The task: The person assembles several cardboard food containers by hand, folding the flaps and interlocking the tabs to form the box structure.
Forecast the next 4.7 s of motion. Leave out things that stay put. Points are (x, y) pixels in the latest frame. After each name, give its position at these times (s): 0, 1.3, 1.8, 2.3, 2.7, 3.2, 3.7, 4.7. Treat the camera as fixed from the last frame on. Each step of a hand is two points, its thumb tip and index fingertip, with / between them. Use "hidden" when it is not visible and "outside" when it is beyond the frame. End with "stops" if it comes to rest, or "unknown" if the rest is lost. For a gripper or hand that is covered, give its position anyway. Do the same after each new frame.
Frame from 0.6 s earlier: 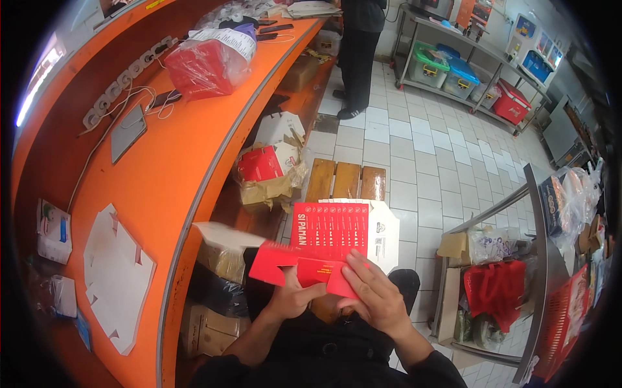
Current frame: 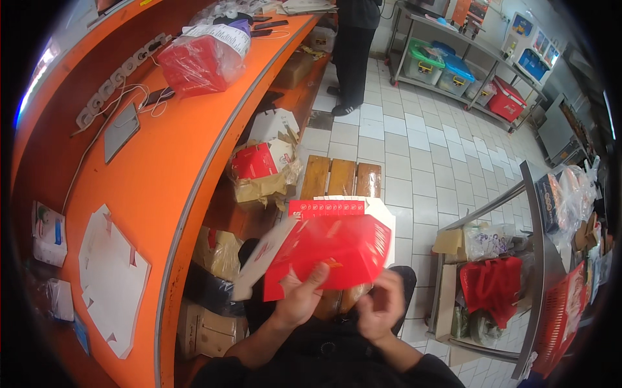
red and white cardboard food box: (326, 252) (343, 282) (326, 252) (318, 281) (300, 249) (369, 232) (353, 243) (387, 240)
stack of nested red food boxes: (335, 210) (335, 210) (335, 210) (335, 210) (335, 210) (335, 210) (335, 210) (328, 230)
left hand: (328, 270)/(325, 245) (306, 300)/(324, 281) (301, 257)/(305, 237) (310, 270)/(315, 253) (300, 257)/(297, 240) (320, 275)/(324, 262) (336, 281)/(341, 276) (362, 254)/(358, 221)
right hand: (361, 292)/(368, 273) (364, 275)/(372, 264) (324, 322)/(333, 304) (336, 305)/(332, 277) (355, 317)/(347, 302) (384, 277)/(375, 265) (361, 280)/(352, 271) (380, 262)/(384, 255)

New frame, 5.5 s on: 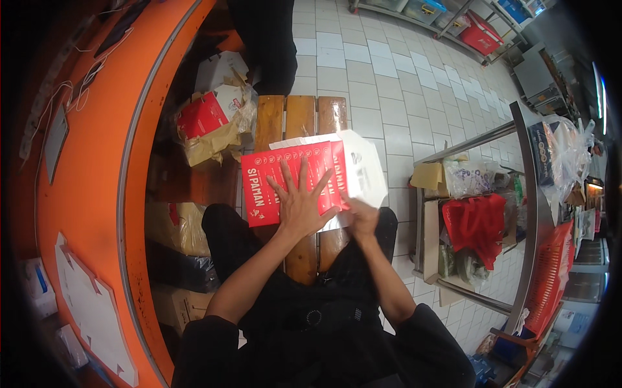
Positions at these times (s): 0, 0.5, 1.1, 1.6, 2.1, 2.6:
left hand: (337, 209)/(330, 169) (332, 186)/(322, 150) (325, 165)/(315, 141) (213, 200)/(196, 165) (112, 321)/(94, 303) (105, 322)/(96, 309)
right hand: (350, 206)/(347, 190) (354, 187)/(348, 175) (346, 164)/(338, 164) (358, 200)/(349, 198) (348, 204)/(346, 199) (344, 213)/(343, 208)

